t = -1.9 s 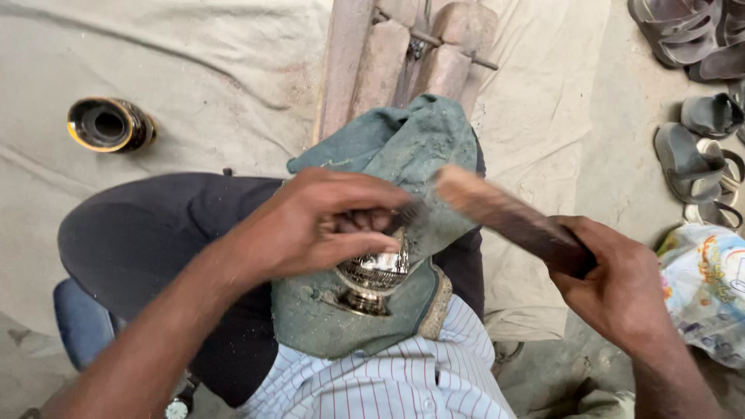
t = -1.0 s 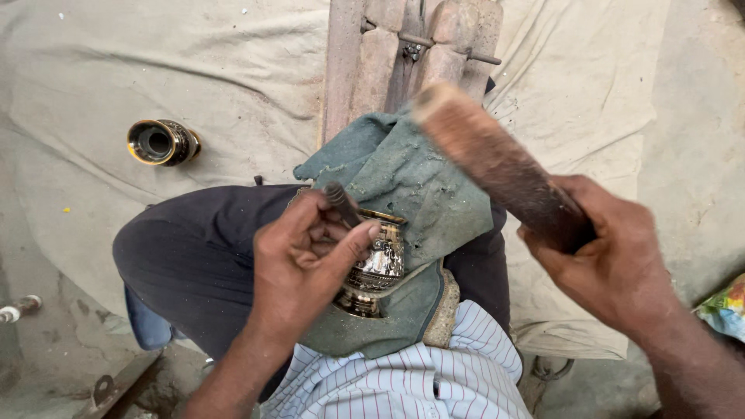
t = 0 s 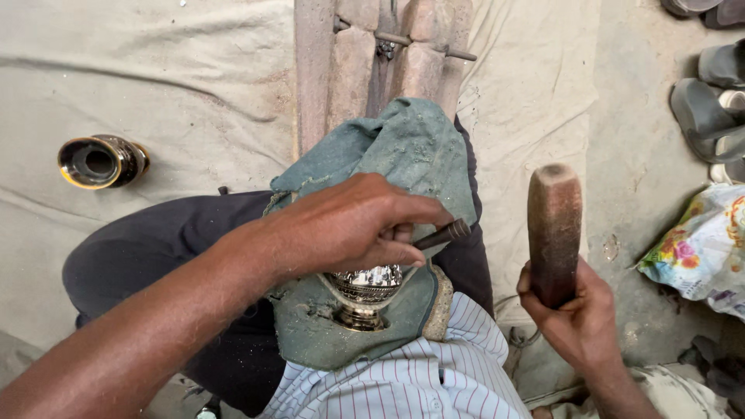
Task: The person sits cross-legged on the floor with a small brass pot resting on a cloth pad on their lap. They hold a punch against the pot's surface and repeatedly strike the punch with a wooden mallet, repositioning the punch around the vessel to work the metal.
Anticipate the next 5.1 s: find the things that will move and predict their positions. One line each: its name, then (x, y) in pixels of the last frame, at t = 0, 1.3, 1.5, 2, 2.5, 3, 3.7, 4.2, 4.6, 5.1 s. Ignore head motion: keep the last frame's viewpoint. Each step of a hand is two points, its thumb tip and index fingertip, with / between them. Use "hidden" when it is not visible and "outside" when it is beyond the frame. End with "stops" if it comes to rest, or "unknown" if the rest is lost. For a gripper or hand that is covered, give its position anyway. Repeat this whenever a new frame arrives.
wooden mallet stick: (554, 236) (623, 261) (623, 271) (607, 282) (579, 280) (576, 287) (549, 237) (614, 240) (488, 247) (462, 254)
dark metal punch: (436, 239) (449, 248) (448, 250) (451, 255) (448, 259) (448, 261) (427, 233) (422, 231) (321, 179) (319, 177)
left hand: (416, 272)/(445, 223) (425, 278)/(464, 232) (426, 280)/(468, 234) (425, 281)/(468, 241) (420, 283)/(463, 247) (419, 284)/(459, 253) (411, 266)/(435, 233) (403, 262)/(431, 223) (336, 212)/(339, 164) (341, 192)/(328, 167)
right hand: (523, 288)/(529, 270) (530, 299)/(541, 286) (536, 298)/(552, 285) (543, 299)/(561, 283) (549, 301)/(557, 292) (543, 302)/(560, 287) (502, 286)/(511, 263) (518, 278)/(531, 259) (468, 292)/(477, 262) (396, 303)/(390, 295)

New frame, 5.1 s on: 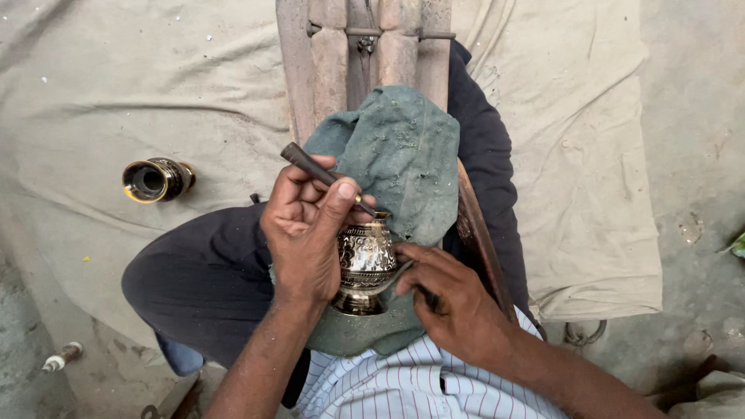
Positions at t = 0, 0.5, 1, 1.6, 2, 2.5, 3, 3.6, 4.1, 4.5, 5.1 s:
wooden mallet stick: (483, 242) (478, 234) (477, 233) (611, 199) (528, 162) (539, 212) (619, 271) (582, 218) (561, 243) (668, 205) (566, 229)
dark metal punch: (322, 175) (299, 187) (300, 184) (340, 214) (364, 209) (410, 227) (434, 253) (433, 229) (436, 235) (435, 230) (435, 228)
left hand: (343, 186)/(332, 164) (321, 194)/(307, 172) (321, 184)/(311, 167) (357, 239)/(342, 199) (372, 239)/(364, 194) (401, 260)/(424, 210) (415, 278)/(451, 240) (414, 266)/(445, 217) (416, 270)/(448, 225) (420, 265)/(451, 215) (417, 263)/(450, 215)
right hand: (417, 295)/(408, 286) (471, 283)/(465, 273) (465, 294)/(457, 287) (538, 279)/(558, 197) (512, 248)/(520, 200) (534, 284)/(548, 250) (542, 307)/(560, 292) (550, 286)/(559, 264) (570, 276)/(569, 247) (572, 264)/(584, 244) (574, 265)/(572, 235)

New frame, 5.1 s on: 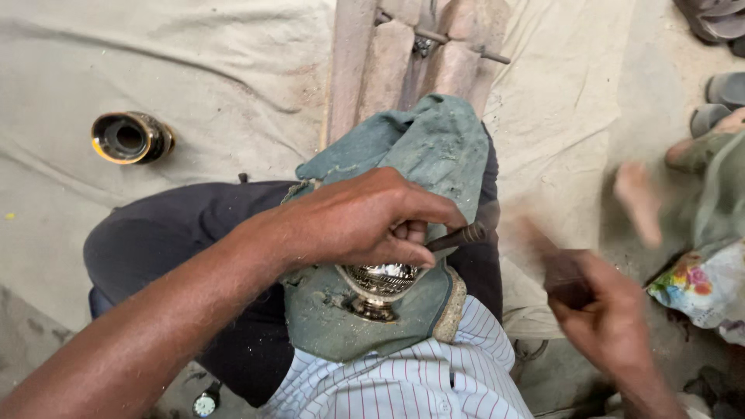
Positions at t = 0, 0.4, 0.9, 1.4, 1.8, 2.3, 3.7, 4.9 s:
wooden mallet stick: (545, 256) (630, 234) (600, 249) (658, 196) (546, 111) (567, 119) (499, 197) (588, 211)
dark metal punch: (449, 241) (452, 240) (454, 243) (399, 211) (391, 210) (397, 214) (422, 214) (441, 229)
left hand: (428, 273)/(463, 229) (430, 272)/(464, 227) (431, 272)/(467, 229) (402, 244)/(400, 214) (398, 242)/(391, 210) (402, 248)/(400, 202) (414, 250)/(427, 203) (430, 262)/(452, 214)
right hand: (545, 289)/(549, 262) (549, 290)/(560, 262) (562, 284)/(563, 256) (562, 255)/(581, 230) (570, 203)/(555, 169) (575, 222)/(550, 175) (531, 245)/(525, 215) (526, 265)/(534, 244)

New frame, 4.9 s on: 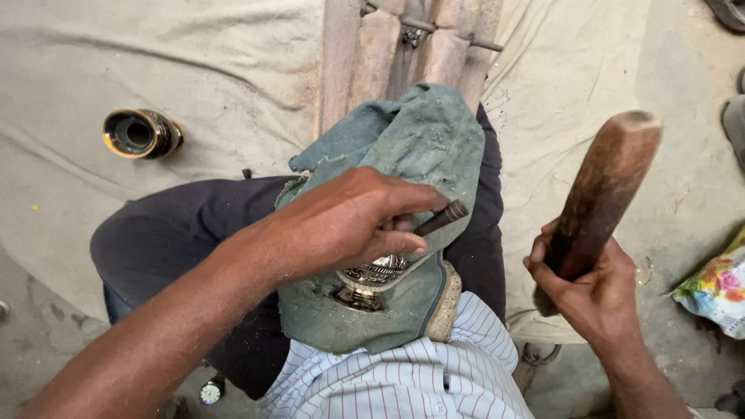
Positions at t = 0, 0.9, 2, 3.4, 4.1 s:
wooden mallet stick: (597, 207) (622, 228) (655, 232) (444, 222) (501, 229)
dark metal punch: (435, 222) (443, 231) (438, 215) (346, 161) (386, 185)
left hand: (422, 256)/(447, 208) (425, 265)/(460, 220) (422, 251)/(443, 205) (368, 179)/(359, 146) (386, 219)/(388, 170)
right hand: (532, 264)/(540, 241) (537, 270)/(549, 254) (549, 266)/(568, 243) (421, 285)/(423, 247) (477, 277)/(492, 225)

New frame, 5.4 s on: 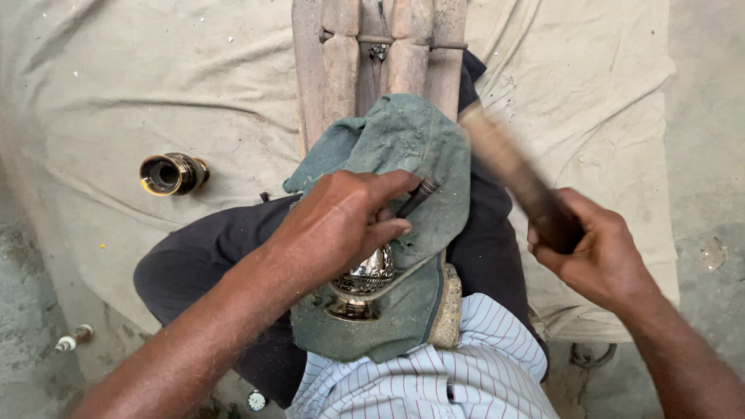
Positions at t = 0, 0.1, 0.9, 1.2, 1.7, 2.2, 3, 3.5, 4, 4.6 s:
wooden mallet stick: (521, 180) (513, 198) (580, 203) (519, 228) (535, 225) (586, 235) (529, 243) (555, 227) (572, 219) (545, 108)
dark metal punch: (412, 203) (415, 201) (428, 208) (432, 211) (433, 217) (437, 220) (438, 228) (435, 221) (382, 202) (386, 208)
left hand: (406, 233)/(414, 189) (409, 233)/(417, 188) (413, 239)/(434, 195) (415, 244)/(441, 194) (416, 247)/(451, 199) (419, 250)/(455, 205) (418, 253)/(457, 210) (417, 249)/(451, 208) (386, 233)/(389, 195) (390, 241)/(382, 203)
right hand: (542, 249)/(535, 213) (542, 259)/(524, 227) (541, 263)/(550, 233) (537, 279)/(533, 248) (530, 284)/(536, 259) (536, 281)/(549, 255) (536, 289)/(539, 256) (528, 277)/(539, 249) (526, 265)/(541, 230) (546, 211)/(554, 164)

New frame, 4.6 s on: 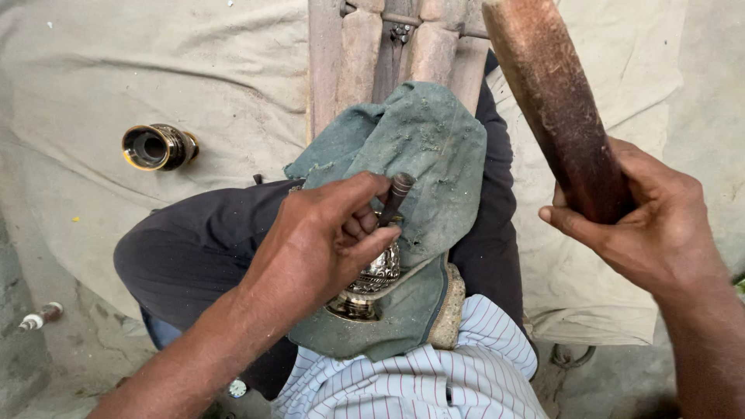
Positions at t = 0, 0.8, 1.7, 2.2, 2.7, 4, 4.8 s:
wooden mallet stick: (561, 111) (638, 163) (539, 130) (564, 130) (604, 131) (592, 186) (664, 183)
dark metal punch: (392, 203) (382, 188) (402, 185) (411, 188) (417, 194) (431, 204) (432, 200)
left hand: (394, 237)/(389, 197) (391, 230)/(391, 180) (405, 221)/(404, 177) (409, 227)/(413, 177) (410, 231)/(420, 182) (419, 241)/(445, 189) (417, 237)/(438, 187)
right hand: (551, 216)/(564, 169) (588, 231)/(604, 196) (570, 211)/(565, 168) (558, 211)/(562, 177) (566, 227)/(573, 187) (560, 250)/(573, 212) (566, 255)/(581, 238)

